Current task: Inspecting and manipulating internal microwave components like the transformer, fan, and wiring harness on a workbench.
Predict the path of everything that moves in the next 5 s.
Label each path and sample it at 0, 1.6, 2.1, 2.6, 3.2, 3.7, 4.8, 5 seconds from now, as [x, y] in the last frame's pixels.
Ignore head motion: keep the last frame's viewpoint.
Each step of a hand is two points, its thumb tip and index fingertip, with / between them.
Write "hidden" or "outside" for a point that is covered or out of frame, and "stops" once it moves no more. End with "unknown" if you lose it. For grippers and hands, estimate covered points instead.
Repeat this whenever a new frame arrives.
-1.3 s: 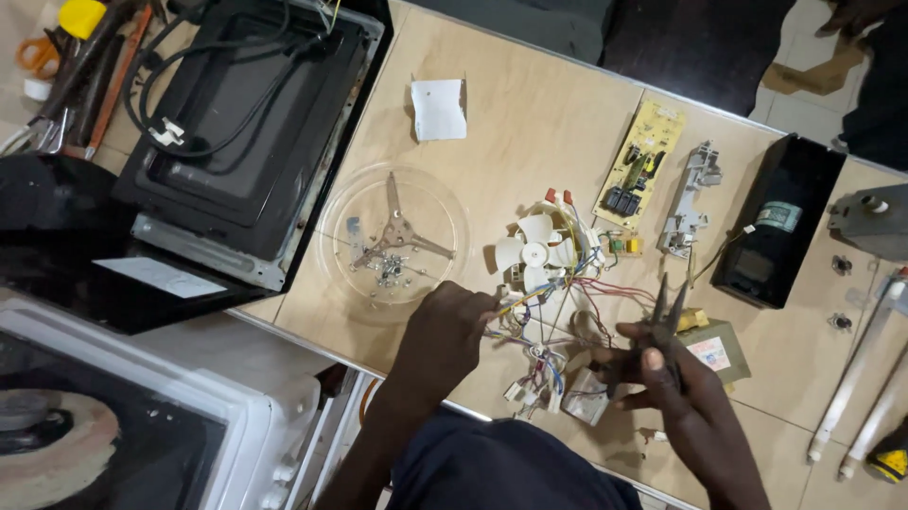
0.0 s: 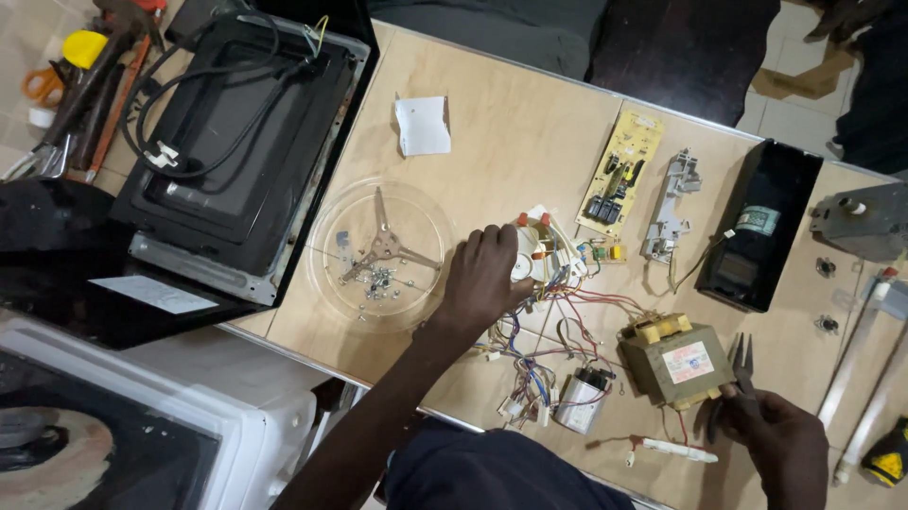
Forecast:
left hand: [528, 286]/[511, 243] [529, 275]/[512, 238] [539, 275]/[515, 236] [535, 272]/[515, 230] [521, 279]/[500, 220] [527, 284]/[505, 231] [508, 279]/[499, 235] [513, 284]/[505, 232]
right hand: [729, 386]/[724, 412] [555, 271]/[574, 242] [563, 298]/[590, 226] [623, 224]/[624, 209] [535, 236]/[555, 240] [536, 252]/[556, 228] [534, 258]/[548, 228] [541, 252]/[553, 222]

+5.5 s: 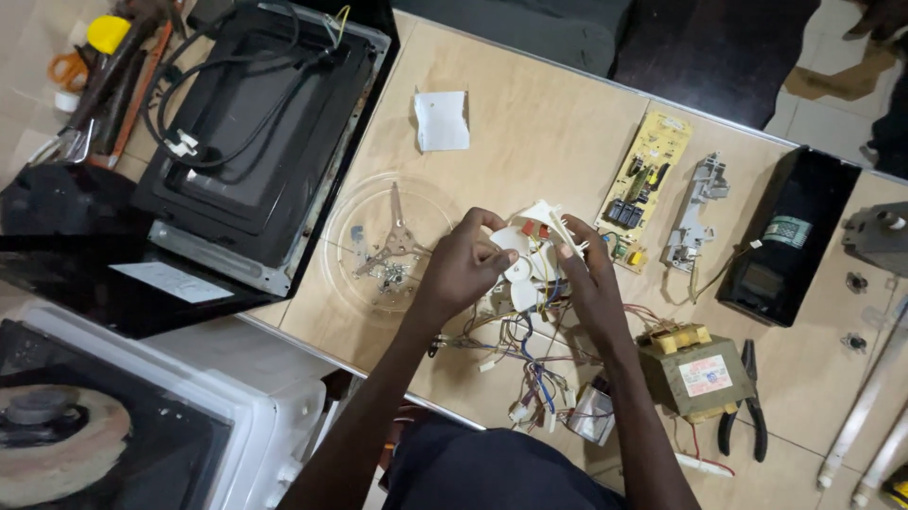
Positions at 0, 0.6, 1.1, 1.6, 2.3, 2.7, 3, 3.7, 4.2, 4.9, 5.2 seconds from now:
white fan and motor assembly: [535, 252] [531, 247] [537, 249] [549, 237] [564, 200] [554, 195] stops
multicolored wiring harness: [528, 357] [528, 357] [528, 357] [529, 353] [546, 362] [541, 361] [544, 359] [531, 355] [521, 329] stops
three-armed turntable roller support: [399, 239] [399, 239] [399, 239] [399, 239] [399, 239] [399, 239] [399, 239] [399, 239] [402, 241] [516, 106] [501, 132]
left hand: [513, 256]/[505, 229] [500, 245]/[484, 225] [506, 256]/[496, 225] [504, 261]/[495, 259] [541, 334]/[550, 319] [529, 328]/[542, 327] [537, 325]/[544, 314] [516, 330]/[521, 318] [426, 339]/[431, 320] [345, 315]/[360, 295] [324, 290]/[325, 272]
right hand: [566, 248]/[563, 219] [588, 240]/[583, 216] [589, 247]/[588, 221] [600, 242]/[597, 217] [608, 224]/[595, 215] [603, 213]/[603, 213] [604, 206]/[592, 234] [452, 233]/[438, 212] [431, 256]/[389, 234] [548, 114]/[507, 107] [513, 140]/[497, 131]

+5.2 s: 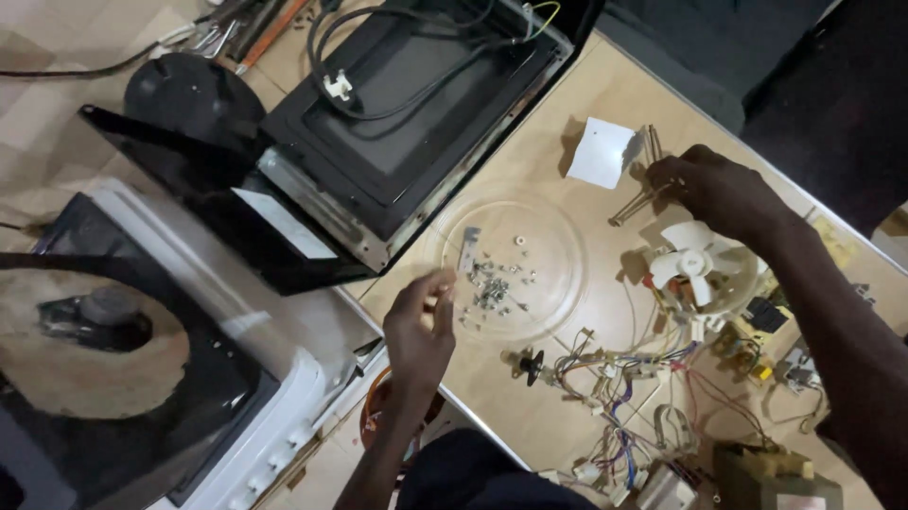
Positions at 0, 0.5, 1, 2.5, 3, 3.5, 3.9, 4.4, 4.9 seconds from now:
small flat metal bracket: [468, 248] [465, 235] hidden hidden [536, 149] stops
small white roller wheel: [519, 239] [519, 239] [519, 239] [519, 239] [519, 239] [519, 239] [522, 239] [537, 241] [613, 318]
left hand: [448, 290]/[451, 269] [472, 247]/[458, 224] [476, 232]/[458, 232] [544, 137]/[546, 134] [449, 252]/[460, 235] [430, 272]/[428, 255] [427, 278]/[430, 260] [466, 259]/[469, 244] [619, 209]/[622, 193]
right hand: [669, 195]/[653, 180] [779, 197]/[799, 137] [874, 332]/[865, 266] [870, 405]/[811, 336] unknown

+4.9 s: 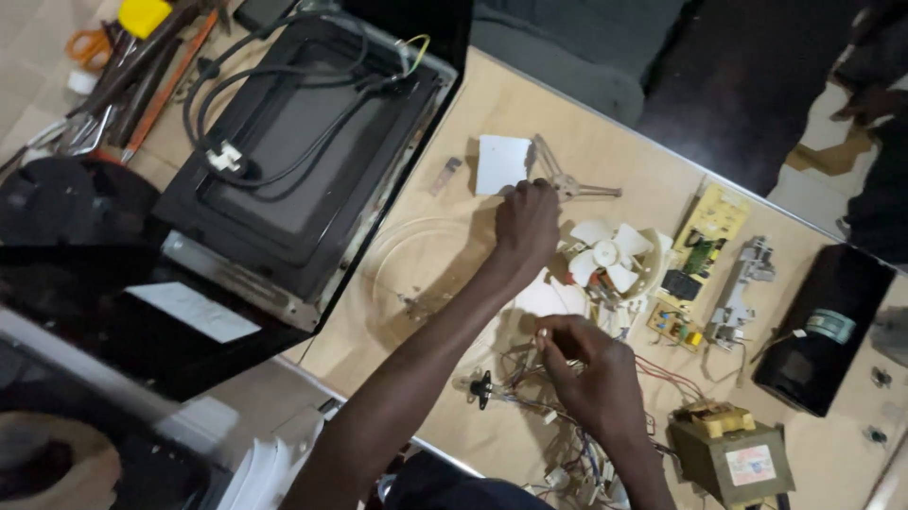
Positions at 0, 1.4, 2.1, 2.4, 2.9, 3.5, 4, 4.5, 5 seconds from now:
three-armed turntable roller support: [563, 187] [523, 359] [508, 368] [493, 360] [482, 346] [500, 344] [509, 346] [496, 348] [490, 343]
small white roller wheel: [542, 333] [643, 348] [622, 354] [605, 347] hidden hidden hidden [590, 332] [592, 337]
left hand: [539, 216]/[538, 201] [504, 392]/[492, 413] [502, 393]/[536, 374] [481, 381]/[512, 357] [457, 371]/[493, 346] [487, 363]/[477, 311] [470, 350]/[489, 333] [495, 365]/[497, 350] [492, 363]/[495, 354]
right hand: [541, 341]/[538, 328] [641, 361]/[637, 326] [659, 349]/[605, 318] [719, 355]/[611, 352] [635, 326]/[590, 318] [553, 381]/[553, 342] [577, 347]/[566, 327] [589, 349]/[582, 312] [600, 327]/[583, 345]

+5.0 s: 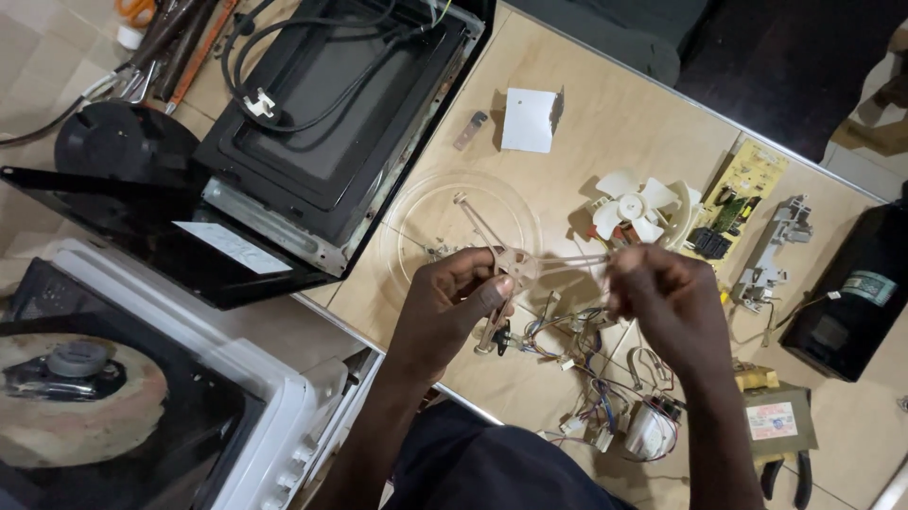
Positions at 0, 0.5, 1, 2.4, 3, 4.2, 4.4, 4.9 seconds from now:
three-armed turntable roller support: [511, 265] [510, 269] [514, 275] [571, 261] [554, 299] [644, 112] [622, 137] [620, 137]
left hand: [513, 282]/[516, 278] [507, 281]/[510, 277] [509, 293]/[512, 300] [507, 334]/[510, 315] [526, 299]/[535, 298] [459, 255]/[458, 244] [426, 278]/[428, 271] [434, 278]/[436, 274]
right hand: [622, 258]/[603, 279] [601, 266]/[594, 265] [654, 247]/[622, 279] [644, 272]/[632, 280] [624, 317]/[618, 298] [706, 107]/[697, 113] [673, 126]/[672, 131] [642, 140]/[634, 118]

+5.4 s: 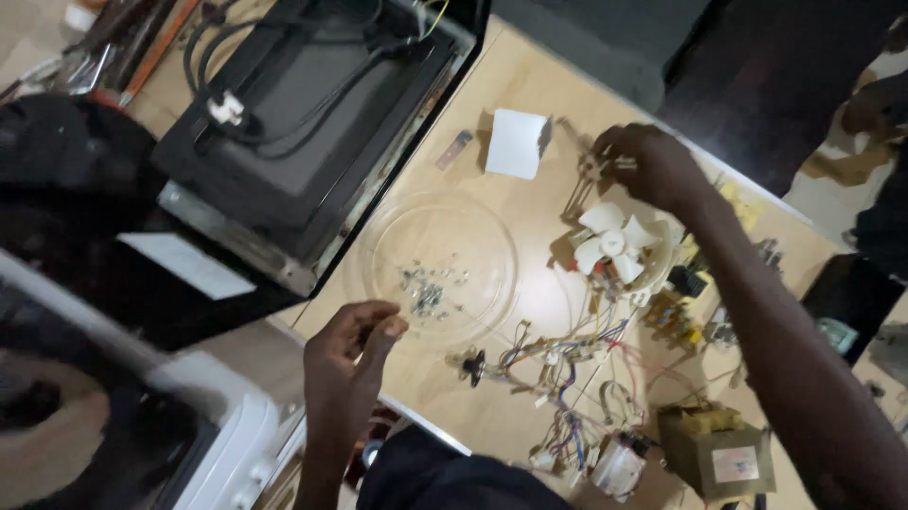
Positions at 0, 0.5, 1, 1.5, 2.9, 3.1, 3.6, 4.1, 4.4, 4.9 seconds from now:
bent white cover plate: [516, 143] [516, 143] [516, 143] [516, 143] [517, 117] [505, 120] [511, 123] [508, 120] stops
left hand: [398, 322]/[400, 312] [378, 332]/[371, 312] [374, 285]/[371, 267] [393, 278]/[392, 264] [495, 94]/[517, 59] [488, 110]/[501, 52] [493, 125]/[503, 60] [480, 127]/[497, 85] [469, 135]/[477, 72] [469, 241]/[466, 211]
right hand: [607, 172]/[596, 156] [620, 173]/[630, 151] [468, 318]/[466, 299] [471, 308]/[467, 291] [563, 365]/[562, 355] [572, 368]/[568, 361] [578, 372]/[571, 363] [575, 372]/[570, 365] [579, 373]/[574, 361] [648, 394]/[647, 386]

